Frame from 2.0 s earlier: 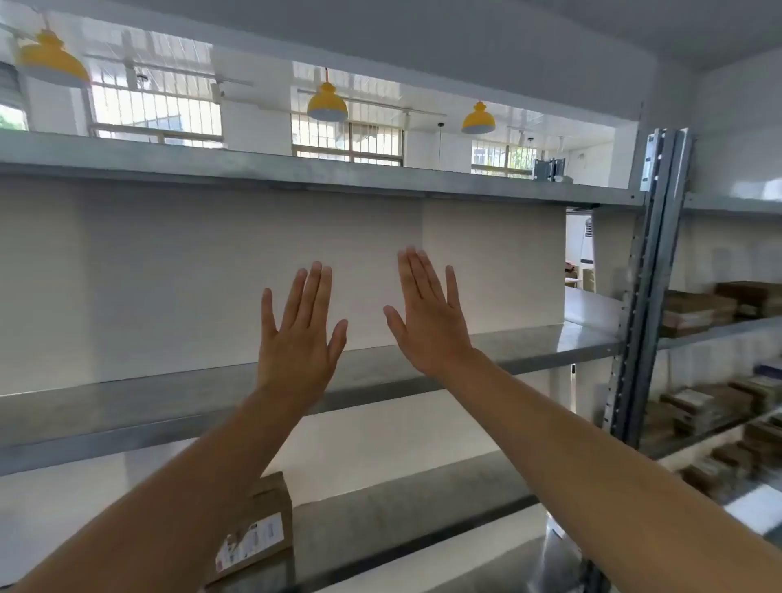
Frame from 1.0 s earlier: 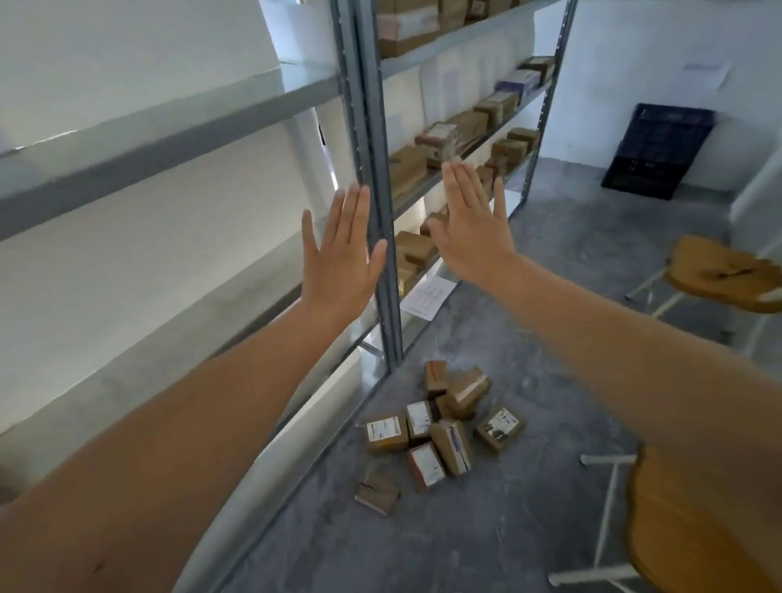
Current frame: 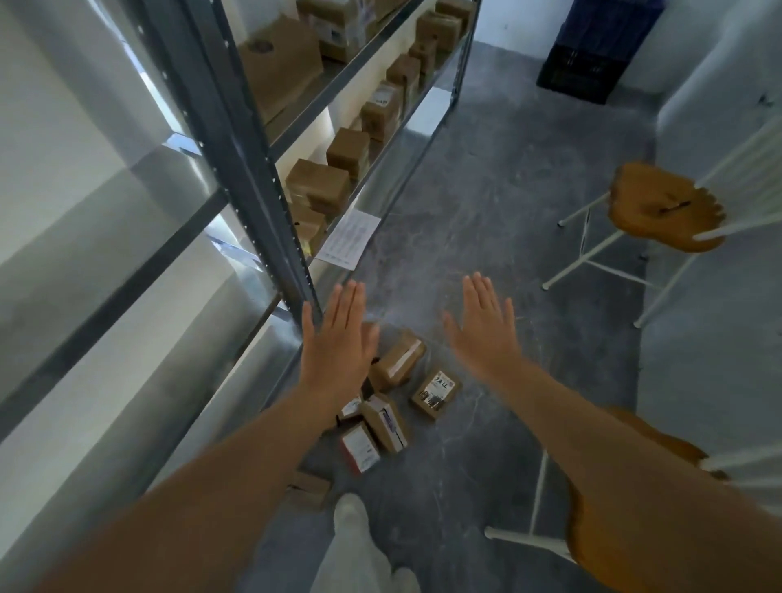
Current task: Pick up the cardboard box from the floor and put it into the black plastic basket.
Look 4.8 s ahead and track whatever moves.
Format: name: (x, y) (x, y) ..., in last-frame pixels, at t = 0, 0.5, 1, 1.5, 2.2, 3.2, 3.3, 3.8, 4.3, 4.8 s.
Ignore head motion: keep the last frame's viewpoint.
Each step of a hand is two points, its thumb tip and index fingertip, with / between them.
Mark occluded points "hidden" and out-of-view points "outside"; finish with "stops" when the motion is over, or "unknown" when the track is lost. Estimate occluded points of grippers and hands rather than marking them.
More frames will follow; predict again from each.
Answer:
cardboard box with white-blue label and purple-printed tape: (385, 423) (385, 423) (385, 423) (383, 424) (324, 346) (3, 306) outside outside hidden hidden
left hand: (375, 324)/(357, 281) (357, 383)/(345, 362) (373, 400)/(373, 396) (373, 407)/(375, 403) (282, 331)/(281, 345) outside outside unknown
right hand: (449, 310)/(470, 274) (406, 338)/(413, 333) (416, 399)/(418, 411) (408, 422)/(400, 436) (355, 338)/(354, 337) (61, 211)/(66, 145) outside/(26, 138) outside unknown

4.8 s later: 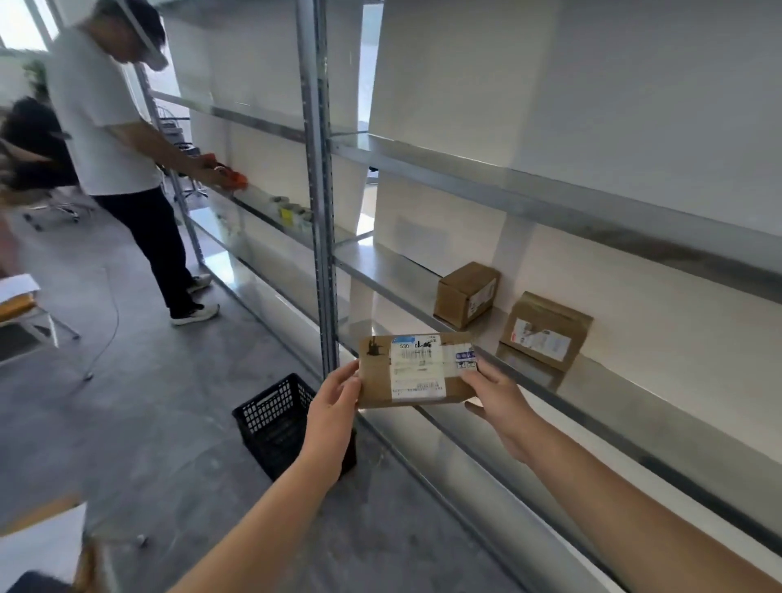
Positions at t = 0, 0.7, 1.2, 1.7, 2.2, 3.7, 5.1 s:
cardboard box with white-blue label and purple-printed tape: (415, 369) (349, 320) (285, 318) (226, 308) (225, 302) (268, 404) (255, 397)
left hand: (358, 378)/(366, 363) (304, 337)/(307, 325) (247, 343)/(248, 338) (188, 330)/(192, 326) (188, 322)/(191, 315) (258, 416)/(255, 418) (258, 400)/(250, 401)
right hand: (463, 373)/(456, 353) (383, 313)/(374, 301) (318, 305)/(308, 299) (261, 297)/(250, 289) (256, 294)/(244, 289) (286, 399)/(283, 398) (268, 393)/(276, 383)

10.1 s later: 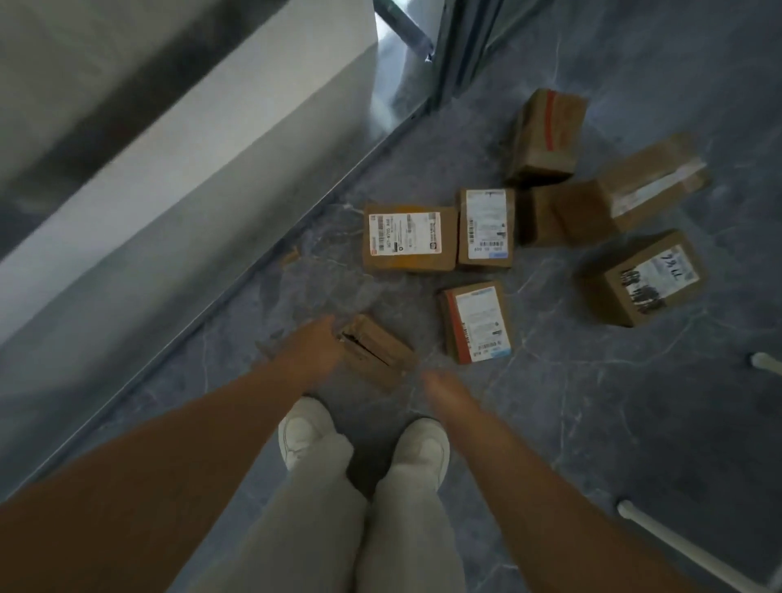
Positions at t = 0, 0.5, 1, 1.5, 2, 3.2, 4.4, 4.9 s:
worn cardboard box with white-yellow label marked 7786: (376, 351) (375, 321) hidden hidden hidden hidden hidden hidden
left hand: (331, 338)/(335, 339) (344, 286)/(350, 296) unknown
right hand: (423, 373)/(424, 379) (429, 308)/(410, 333) unknown

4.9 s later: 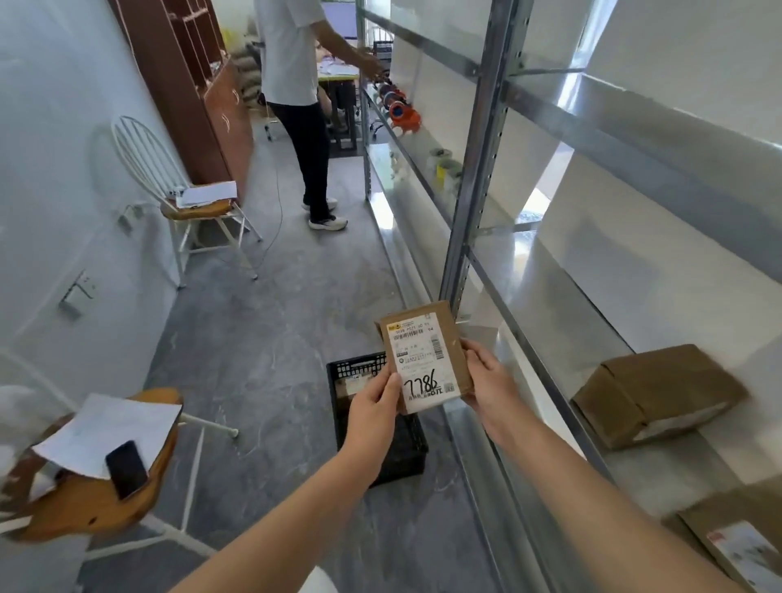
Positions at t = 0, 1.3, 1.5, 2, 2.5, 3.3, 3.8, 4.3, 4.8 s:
worn cardboard box with white-yellow label marked 7786: (424, 357) (375, 247) (388, 266) (390, 340) (383, 374) (383, 383) (385, 383) (380, 368) (378, 301)
left hand: (397, 377)/(398, 360) (363, 269)/(369, 262) (375, 284)/(381, 275) (376, 339)/(380, 331) (372, 376)/(376, 371) (376, 383)/(372, 380) (378, 386)/(377, 377) (368, 374)/(366, 366) (372, 251)/(365, 236)
right hand: (465, 352)/(450, 342) (398, 263)/(396, 257) (403, 275)/(402, 269) (396, 342)/(393, 333) (389, 369)/(394, 361) (380, 392)/(384, 373) (382, 401)/(383, 378) (379, 376)/(379, 361) (380, 224)/(379, 200)

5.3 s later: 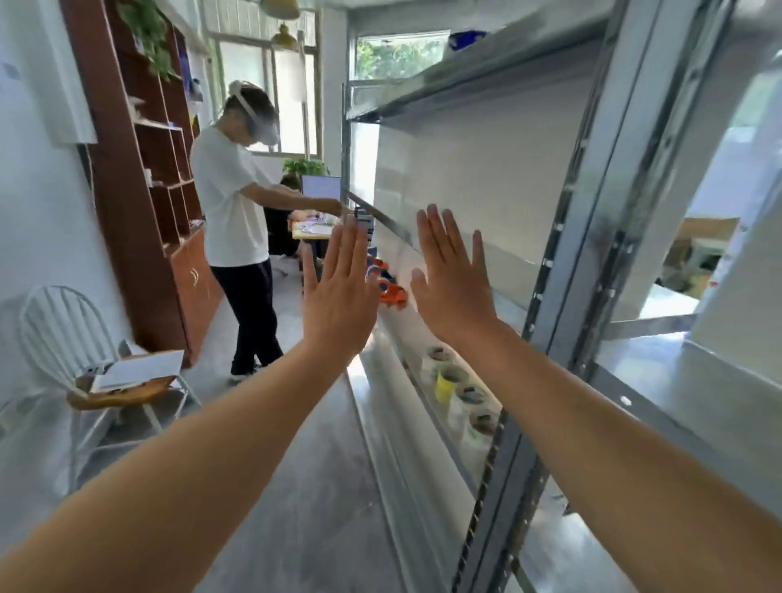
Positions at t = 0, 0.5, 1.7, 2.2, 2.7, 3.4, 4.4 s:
left hand: (370, 270)/(354, 223) (415, 310)/(409, 247) unknown
right hand: (419, 264)/(429, 209) (454, 304)/(486, 240) unknown

